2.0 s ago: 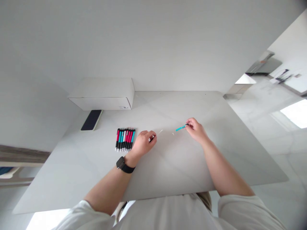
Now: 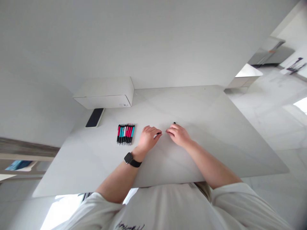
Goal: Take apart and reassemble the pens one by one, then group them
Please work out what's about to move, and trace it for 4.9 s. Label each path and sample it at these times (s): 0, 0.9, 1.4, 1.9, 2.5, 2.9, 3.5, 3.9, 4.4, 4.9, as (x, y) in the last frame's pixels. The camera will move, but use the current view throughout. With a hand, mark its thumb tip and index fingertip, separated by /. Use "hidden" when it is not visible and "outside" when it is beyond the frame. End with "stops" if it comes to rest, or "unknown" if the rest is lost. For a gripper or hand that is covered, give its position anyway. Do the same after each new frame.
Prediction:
black pen grip section: (158, 134) (152, 132) (151, 131) (151, 132) (153, 132) (156, 134) (151, 130) (151, 130) (158, 134) (163, 129)
white ink refill: (164, 132) (165, 127) (169, 130) (169, 129) (168, 123) stops
small pen spring: hidden hidden (157, 128) (157, 129) (160, 130) (162, 132) (162, 129) (161, 129) hidden hidden
silver pen tip cone: hidden (148, 134) (147, 133) (148, 133) (150, 134) (149, 133) (148, 132) (148, 133) (153, 131) (158, 129)
left hand: (161, 134)/(162, 134) (155, 132)/(156, 132) (154, 130)/(155, 131) (155, 131)/(155, 131) (157, 132)/(158, 132) (160, 134)/(160, 134) (155, 130)/(155, 129) (155, 130)/(155, 129) (162, 136)/(162, 130) (158, 132)/(158, 130)
right hand: (169, 132)/(166, 133) (174, 124)/(174, 125) (169, 124)/(172, 126) (167, 124)/(170, 123) (165, 133)/(162, 131) (166, 132)/(164, 132) (163, 127)/(162, 128) (163, 127)/(161, 128) (162, 134)/(163, 135) (168, 129)/(167, 130)

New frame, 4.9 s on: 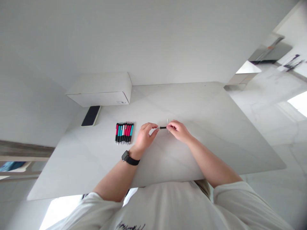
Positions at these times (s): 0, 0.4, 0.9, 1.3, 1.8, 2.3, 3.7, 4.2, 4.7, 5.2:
black pen grip section: (163, 128) (162, 129) (162, 128) (162, 128) (163, 127) (165, 126) (156, 128) stops
silver pen tip cone: (158, 128) (158, 129) (158, 128) (157, 128) (156, 129) hidden (150, 128) stops
left hand: (158, 130)/(158, 128) (157, 130)/(158, 131) (157, 129)/(158, 130) (157, 129)/(158, 130) (157, 129)/(158, 130) (147, 128)/(148, 128) (144, 129)/(145, 122) (147, 130)/(148, 123) (158, 141)/(162, 139) (159, 142)/(162, 141)
right hand: (168, 127)/(167, 129) (167, 127)/(166, 130) (166, 129)/(165, 129) (166, 129)/(165, 128) (166, 128)/(165, 127) (169, 126)/(167, 125) (157, 125)/(155, 125) (166, 122)/(164, 122) (166, 143)/(165, 143) (166, 148)/(165, 148)

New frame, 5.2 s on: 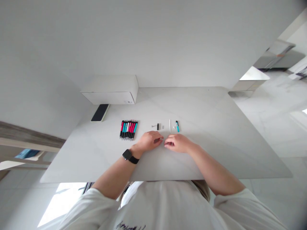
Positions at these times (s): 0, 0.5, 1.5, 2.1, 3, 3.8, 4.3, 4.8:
silver pen tip cone: (153, 127) (153, 126) (154, 126) (156, 128) (158, 129) (158, 129) (157, 129) (157, 132)
left hand: (160, 140)/(163, 139) (153, 127)/(154, 126) (154, 126)/(155, 126) (157, 129)/(157, 128) (158, 130)/(158, 130) (158, 130)/(157, 130) (158, 130)/(157, 130) (160, 133)/(160, 130)
right hand: (167, 146)/(166, 146) (166, 133)/(164, 134) (165, 128)/(161, 125) (165, 130)/(163, 129) (164, 131)/(164, 129) (165, 131)/(164, 128) (165, 131)/(164, 128) (165, 132)/(163, 130)

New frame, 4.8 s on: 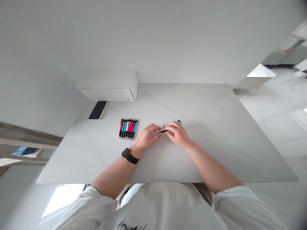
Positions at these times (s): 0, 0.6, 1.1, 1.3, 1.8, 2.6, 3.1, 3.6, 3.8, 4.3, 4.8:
white ink refill: (172, 120) hidden hidden hidden hidden (168, 134) (179, 120) (173, 124) (172, 124) (168, 126) (167, 126)
right hand: (167, 132)/(164, 131) (166, 128)/(165, 125) (168, 126)/(168, 125) (167, 126)/(167, 126) (173, 125)/(170, 121) (174, 135)/(171, 133) (176, 122)/(177, 122) (172, 125)/(171, 125) (170, 126)/(170, 126) (170, 127)/(169, 123) (176, 122)/(175, 121)

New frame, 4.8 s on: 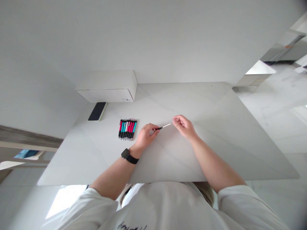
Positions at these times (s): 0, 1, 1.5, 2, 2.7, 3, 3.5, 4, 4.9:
teal pen barrel: hidden (173, 125) (157, 123) (154, 122) (163, 128) (163, 129) (167, 125) (182, 116) (175, 124)
black pen grip section: (159, 128) (163, 138) (163, 138) (163, 138) (163, 138) (163, 138) (163, 138) (163, 138) (156, 127)
white ink refill: (166, 126) (170, 139) (170, 139) (170, 139) (170, 139) (170, 139) (170, 139) (170, 139) (164, 125)
silver pen tip cone: (155, 130) (157, 134) (157, 137) (157, 137) hidden hidden hidden hidden (151, 128)
small white pen clicker piece: hidden hidden (175, 126) (175, 125) (169, 125) (168, 126) hidden hidden hidden
left hand: (158, 131)/(159, 129) (159, 132)/(160, 125) (157, 129)/(156, 126) (154, 126)/(154, 125) (160, 132)/(160, 130) (161, 132)/(161, 130) (162, 134)/(161, 128) (162, 139)/(163, 137) (155, 128)/(156, 127)
right hand: (175, 121)/(174, 120) (175, 126)/(174, 126) (176, 122)/(174, 121) (176, 126)/(174, 126) (170, 125)/(171, 125) (168, 128)/(168, 127) (170, 126)/(169, 124) (184, 115)/(183, 114) (173, 126)/(171, 124)

